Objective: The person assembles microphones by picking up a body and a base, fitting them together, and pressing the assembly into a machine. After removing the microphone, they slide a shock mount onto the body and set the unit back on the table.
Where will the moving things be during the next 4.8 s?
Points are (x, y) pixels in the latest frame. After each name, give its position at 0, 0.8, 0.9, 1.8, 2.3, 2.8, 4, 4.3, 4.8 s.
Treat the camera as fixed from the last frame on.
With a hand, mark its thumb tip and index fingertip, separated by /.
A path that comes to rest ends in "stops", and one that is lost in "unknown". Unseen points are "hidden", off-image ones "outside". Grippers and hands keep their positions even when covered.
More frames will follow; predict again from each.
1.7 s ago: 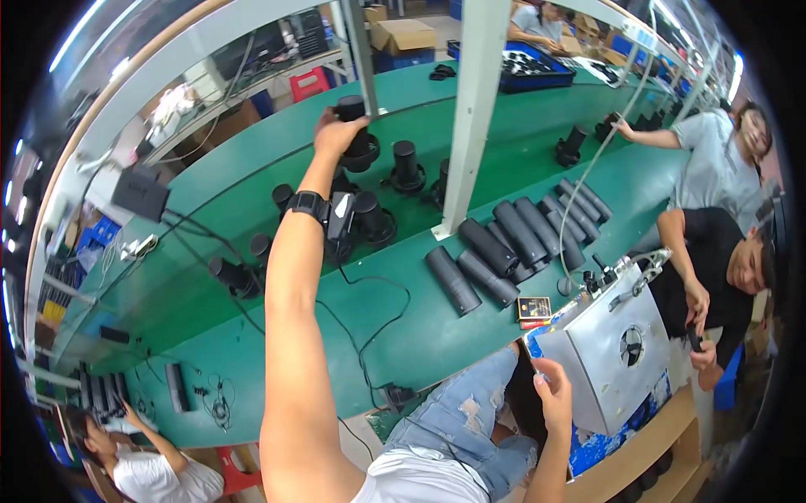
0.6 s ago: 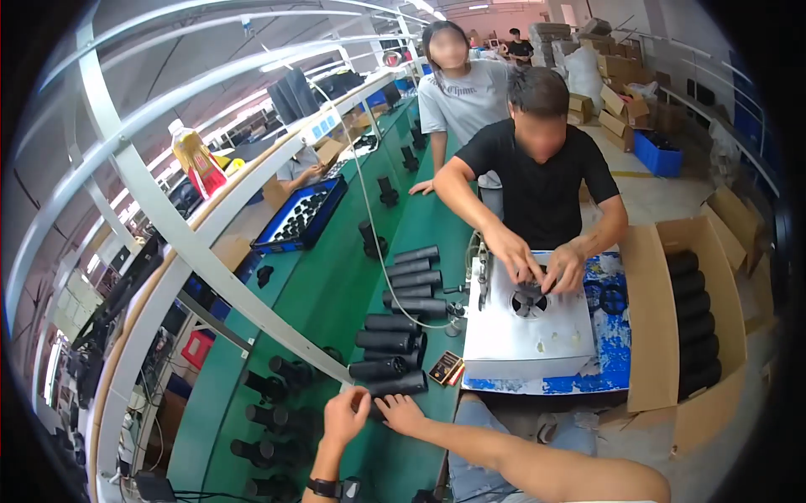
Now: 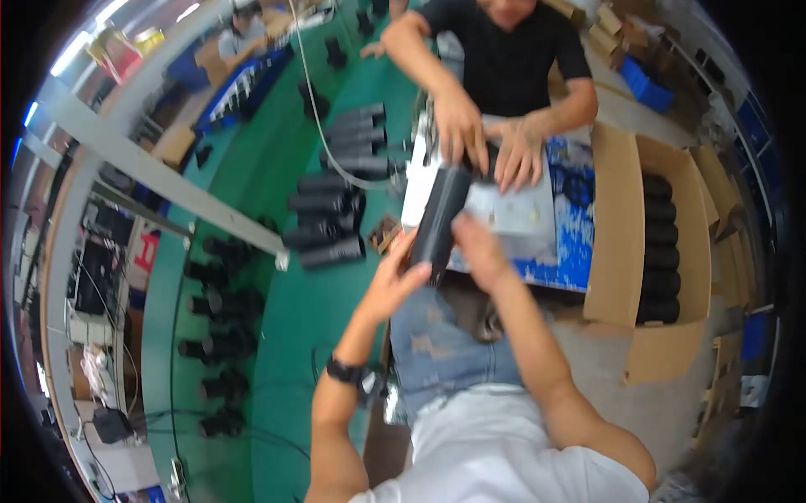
black cylindrical microphone body: (441, 224) (518, 220) (514, 215) (512, 143) (498, 153) (489, 152) (295, 306) (187, 398) (202, 399)
left hand: (429, 268)/(423, 231) (450, 234)/(466, 225) (464, 249)/(459, 210) (438, 218)/(440, 209) (404, 199)/(406, 193) (396, 150)/(392, 143) (311, 316)/(279, 293) (183, 386)/(176, 397) (194, 387)/(179, 402)
right hand: (458, 217)/(436, 209) (561, 225)/(543, 171) (560, 219)/(544, 171) (513, 143)/(517, 113) (484, 156)/(494, 128) (470, 144)/(497, 134) (373, 304)/(356, 261) (428, 281)/(419, 267) (447, 300)/(440, 290)

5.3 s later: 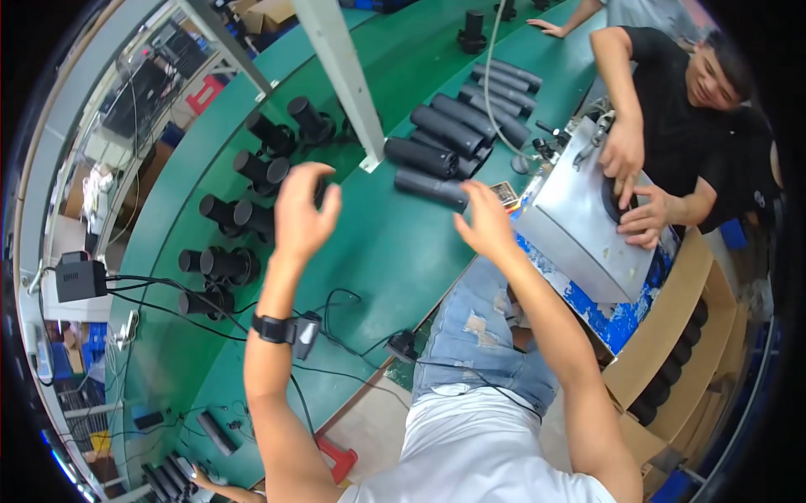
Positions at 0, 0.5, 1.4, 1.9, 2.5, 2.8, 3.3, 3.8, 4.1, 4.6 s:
black cylindrical microphone body: (431, 189) (424, 213) (622, 289) (632, 276) (657, 257) (645, 251) (643, 253) (669, 312) (663, 299) (640, 192)
left hand: (328, 190)/(323, 172) (421, 208)/(407, 211) (578, 271)/(585, 274) (594, 269)/(588, 269) (555, 252)/(560, 251) (552, 248)/(555, 248) (560, 258)/(560, 257) (613, 327)/(625, 281) (614, 301)/(621, 283) (548, 208)/(552, 211)
right hand: (463, 223)/(470, 194) (432, 248)/(455, 228) (664, 329)/(668, 259) (676, 297)/(673, 253) (651, 246)/(666, 230) (632, 242)/(648, 233) (631, 245)/(644, 236) (687, 347)/(701, 289) (688, 339)/(705, 275) (636, 186)/(645, 172)

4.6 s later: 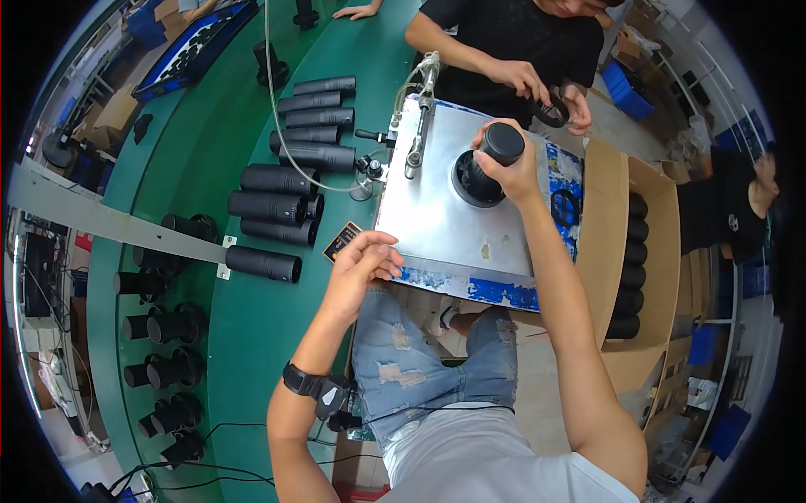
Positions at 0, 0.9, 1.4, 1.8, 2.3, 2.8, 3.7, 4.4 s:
black cylindrical microphone body: (494, 158) (503, 167) (502, 168) (592, 132) (164, 362) (116, 395) (136, 380) (122, 382)
black cylindrical microphone body: (263, 264) (263, 264) (263, 264) (263, 264) (263, 264) (263, 264) (263, 264) (283, 269)
left hand: (384, 247)/(394, 243) (370, 134)/(362, 123) (368, 137)/(356, 143) (351, 170)/(333, 130) (186, 381)/(157, 367) (109, 386)/(103, 413) (110, 380)/(106, 393) (282, 286)/(272, 250)
right hand: (484, 155)/(490, 130) (485, 167)/(494, 142) (480, 166)/(496, 146) (606, 133)/(582, 81) (366, 385)/(333, 334) (407, 345)/(397, 330) (407, 350)/(403, 333) (434, 360)/(430, 345)

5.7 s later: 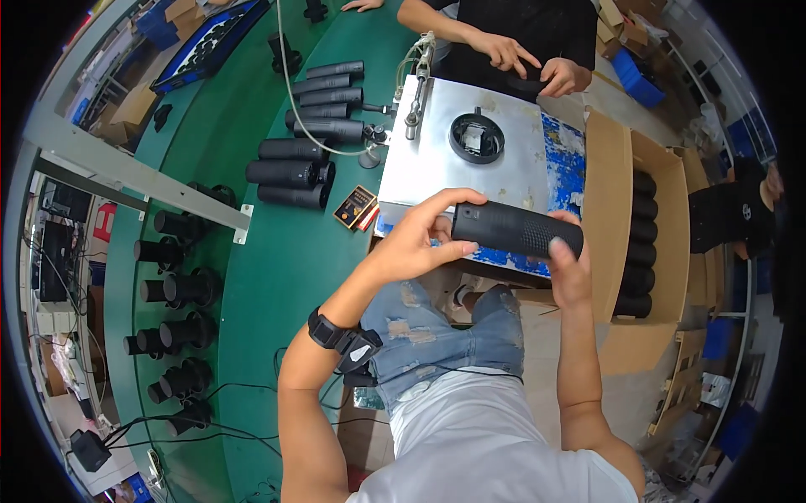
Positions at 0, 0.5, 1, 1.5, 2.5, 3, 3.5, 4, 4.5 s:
black cylindrical microphone body: (516, 231) (507, 120) (492, 129) (492, 127) (168, 493) (198, 456) stops
black cylindrical microphone body: (280, 174) (280, 174) (280, 174) (280, 174) (280, 174) (280, 174) (280, 174) (283, 162) (421, 214)
left hand: (473, 245)/(479, 196) (417, 183)/(421, 161) (366, 110)/(362, 98) (372, 106)/(365, 103) (197, 499)/(138, 470) (194, 445)/(200, 459) (187, 435)/(168, 430) (270, 201)/(275, 166) (440, 243)/(398, 184)
right hand: (553, 241)/(550, 214) (504, 123)/(518, 97) (473, 133)/(499, 116) (472, 135)/(495, 113) (349, 222)/(334, 197) (399, 235)/(394, 220) (406, 265)/(402, 247) (439, 310)/(444, 293) (442, 288)/(454, 221)

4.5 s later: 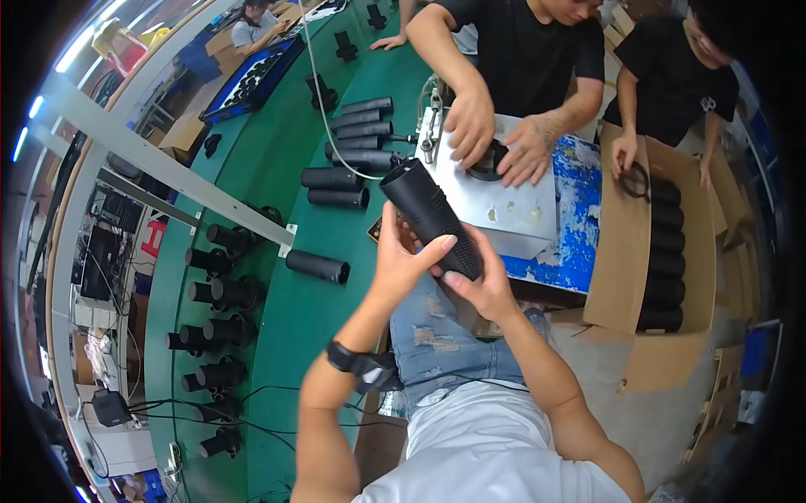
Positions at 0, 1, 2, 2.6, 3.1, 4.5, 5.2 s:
black cylindrical microphone body: (432, 220) (503, 141) (494, 143) (435, 233) (407, 306) hidden hidden
left hand: (445, 242)/(411, 195) (452, 229)/(452, 218) (405, 136)/(397, 146) (462, 274)/(407, 229) (424, 331)/(389, 296) (344, 232)/(319, 223) (171, 424)/(162, 428)
right hand: (451, 284)/(463, 227) (508, 150)/(508, 121) (480, 146)/(493, 129) (429, 245)/(420, 186) (404, 331)/(390, 286) (458, 313)/(451, 299) (450, 303)/(444, 293)

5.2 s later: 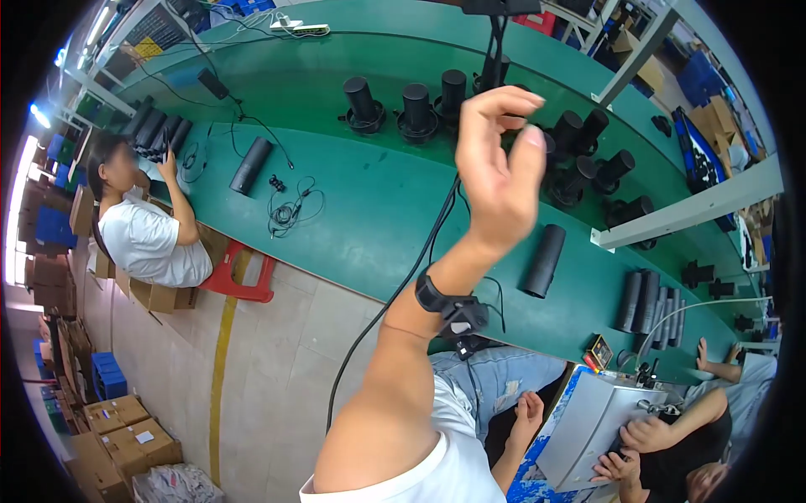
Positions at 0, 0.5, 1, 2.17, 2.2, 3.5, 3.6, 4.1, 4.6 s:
black cylindrical microphone body: hidden hidden hidden (681, 471) (681, 441) (645, 497) (641, 499) (653, 417) (668, 243)
left hand: (532, 132)/(523, 105) (635, 176)/(640, 157) (344, 63)/(330, 68) unknown
right hand: (522, 401)/(530, 394) (513, 402)/(520, 397) (484, 409)/(489, 409) (646, 463)/(669, 400) (654, 462)/(672, 404) outside/(635, 485) outside/(633, 484) (616, 458)/(657, 443) (545, 428)/(561, 418)

